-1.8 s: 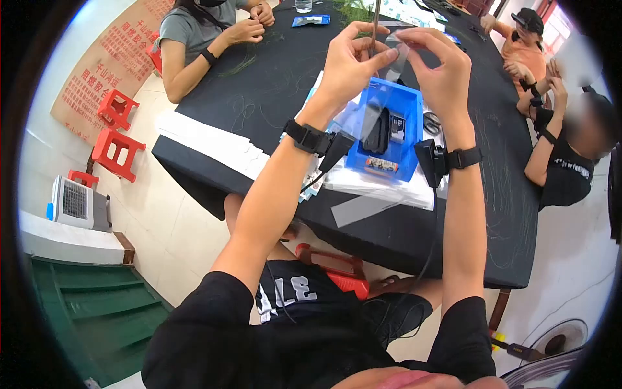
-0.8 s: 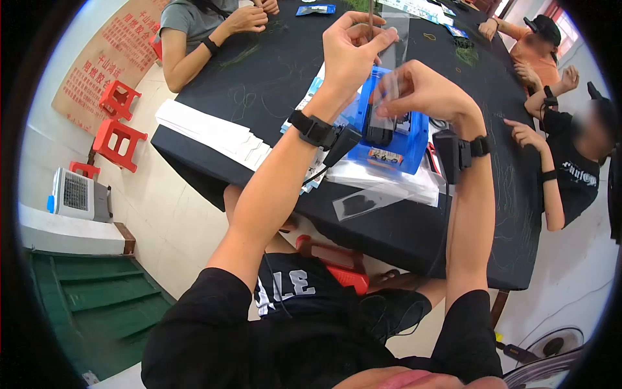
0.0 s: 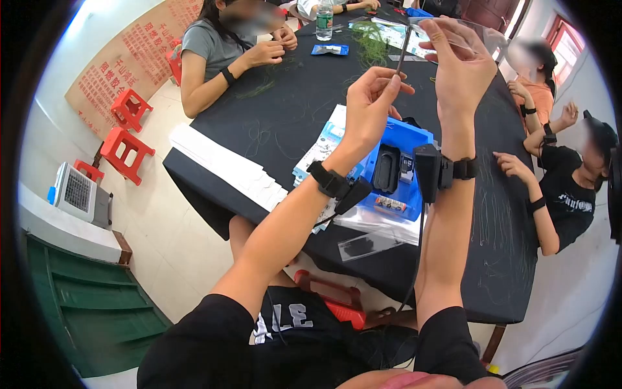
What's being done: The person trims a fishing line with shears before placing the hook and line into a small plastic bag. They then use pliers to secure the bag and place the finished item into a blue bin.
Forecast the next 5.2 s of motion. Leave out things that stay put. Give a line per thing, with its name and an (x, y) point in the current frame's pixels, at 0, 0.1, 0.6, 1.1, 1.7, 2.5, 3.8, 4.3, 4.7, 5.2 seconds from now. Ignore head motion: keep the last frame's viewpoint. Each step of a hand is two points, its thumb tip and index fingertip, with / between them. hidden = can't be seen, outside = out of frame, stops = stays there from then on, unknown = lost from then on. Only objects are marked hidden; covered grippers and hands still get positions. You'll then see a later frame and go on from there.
clear plastic sleeve bag: (465, 37) (462, 36) (460, 39) (462, 34) (468, 43) (483, 79) (447, 81) (397, 31) (387, 69) (395, 70)
left hand: (399, 76)/(404, 78) (398, 76)/(404, 79) (399, 77)/(403, 77) (398, 76)/(404, 79) (399, 76)/(405, 79) (399, 76)/(404, 79) (397, 79)/(404, 81) (336, 69)/(346, 64) (338, 53)/(349, 49) (405, 28)/(402, 24)
right hand: (430, 24)/(435, 22) (427, 24)/(431, 22) (429, 27)/(430, 25) (429, 26)/(429, 23) (439, 24)/(438, 17) (433, 30)/(429, 28) (411, 32)/(406, 24) (384, 73)/(385, 73) (379, 117)/(379, 116) (378, 118)/(381, 118)

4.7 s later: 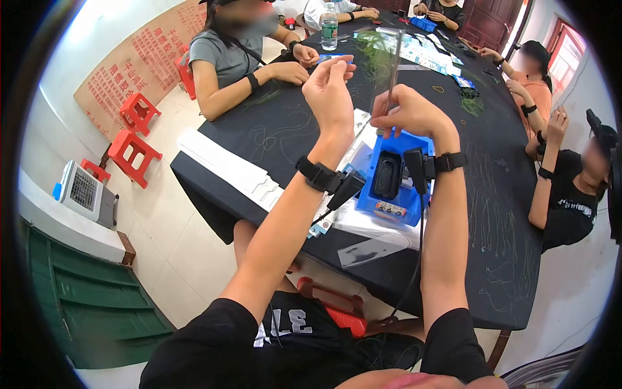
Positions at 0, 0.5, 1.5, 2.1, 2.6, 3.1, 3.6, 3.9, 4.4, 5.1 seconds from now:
clear plastic sleeve bag: (386, 76) (395, 78) (427, 244) (485, 190) (455, 194) (451, 196) (439, 200) stops
left hand: (339, 61)/(349, 57) (400, 36)/(398, 31) (464, 135)/(462, 124) (435, 200)/(431, 191) (372, 261)/(380, 257) (373, 265)/(378, 261) (400, 369)/(444, 361) outside (362, 284)/(379, 274) (360, 268)/(369, 252)
right hand: (378, 124)/(379, 123) (378, 124)/(380, 124) (483, 56)/(458, 43) (485, 173)/(483, 160) (459, 176)/(457, 168) (453, 171)/(456, 157) (450, 172)/(454, 168) (439, 193)/(441, 186) (450, 195)/(444, 183) (442, 214)/(446, 205)

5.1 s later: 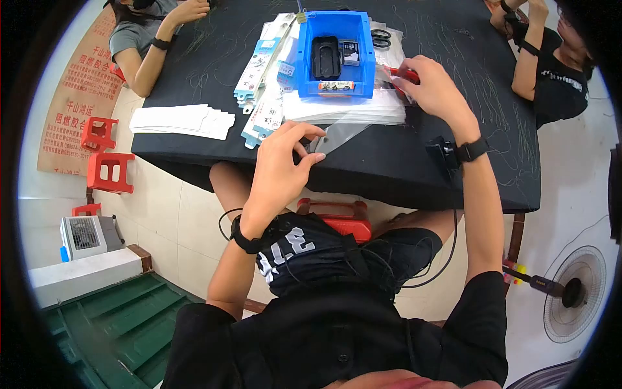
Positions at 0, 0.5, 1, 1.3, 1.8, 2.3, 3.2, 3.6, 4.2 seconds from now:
clear plastic sleeve bag: (340, 135) (342, 134) (355, 129) (349, 130) (357, 148) (357, 145) (358, 110) (351, 109) (360, 114)
red-handled pliers: (401, 76) (406, 77) (430, 79) (443, 85) (409, 122) (400, 129) (427, 90) (420, 90) (423, 96)
left hand: (320, 157)/(322, 137) (302, 145)/(309, 133) (317, 127)/(330, 120) (307, 123)/(317, 114) (327, 145)/(335, 139) (322, 134)/(331, 126) (316, 110)/(317, 104) (315, 116)/(317, 106) (340, 134)/(359, 118)
right hand: (401, 80)/(403, 71) (400, 85)/(408, 83) (421, 78)/(435, 79) (433, 95)/(452, 93) (398, 140)/(420, 130) (389, 146)/(411, 136) (418, 98)/(416, 90) (405, 97)/(404, 90) (414, 112)/(409, 101)

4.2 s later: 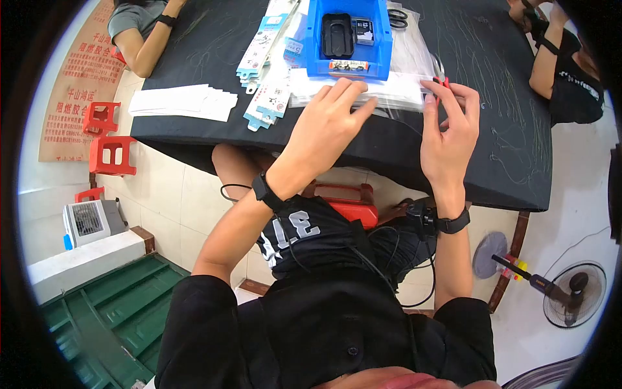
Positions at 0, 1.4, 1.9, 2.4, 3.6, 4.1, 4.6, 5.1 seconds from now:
clear plastic sleeve bag: (374, 97) (387, 100) stops
red-handled pliers: (443, 83) (405, 97) stops
fishing hook with green line: hidden (474, 95) (474, 95) (474, 95) (477, 83) outside hidden hidden
left hand: (351, 117)/(373, 102) (413, 69)/(426, 66) (445, 20)/(455, 24) outside outside unknown
right hand: (433, 99)/(429, 87) (440, 124)/(445, 116) (483, 110)/(484, 104) (468, 105)/(468, 99) (481, 88)/(484, 85) outside outside unknown

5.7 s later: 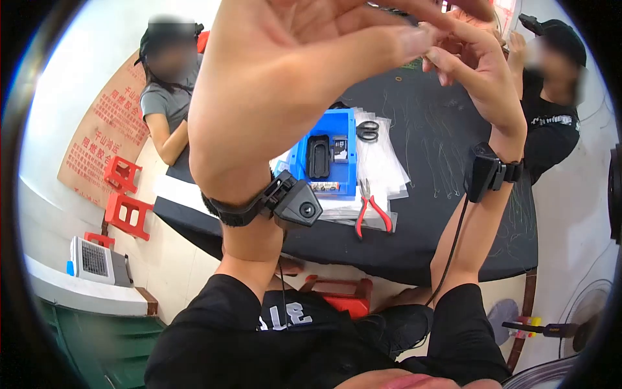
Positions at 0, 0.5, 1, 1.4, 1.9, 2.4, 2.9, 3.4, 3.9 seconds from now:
fishing hook with green line: (426, 52) (382, 48) (368, 55) (364, 60) (370, 61) (374, 60) (416, 46) (390, 47) (401, 43)
left hand: (331, 38)/outside (287, 0)/outside outside (377, 54)/(381, 16) (360, 56)/(374, 13) (233, 10)/outside (386, 93)/(400, 16) (388, 17)/outside (392, 43)/(398, 28)
right hand: (429, 55)/(427, 56) (404, 56)/(407, 59) (384, 57)/(388, 59) (379, 59)/(379, 61) (383, 58)/(385, 58) (389, 60)/(394, 62) (446, 42)/(441, 47) (412, 45)/(408, 44) (424, 42)/(416, 44)

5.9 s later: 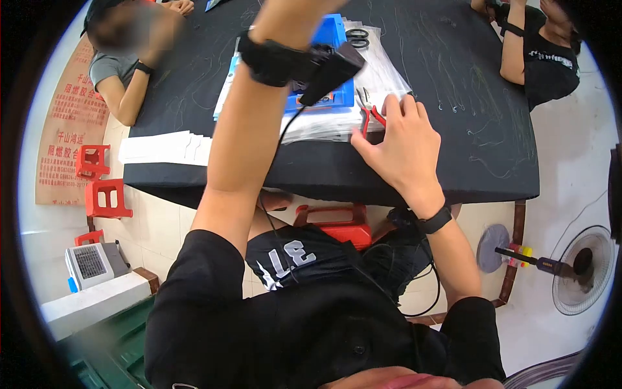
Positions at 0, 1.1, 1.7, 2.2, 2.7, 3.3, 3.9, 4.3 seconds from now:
clear plastic sleeve bag: (335, 133) (391, 173) (377, 150) (359, 153) (359, 153) (359, 153) hidden hidden
red-handled pliers: hidden (417, 137) (414, 147) (407, 154) (455, 129) (442, 135) (458, 136) (470, 142)
fishing hook with green line: hidden (417, 58) (431, 66) (434, 78) (443, 104) (438, 94) (445, 111) (442, 120)

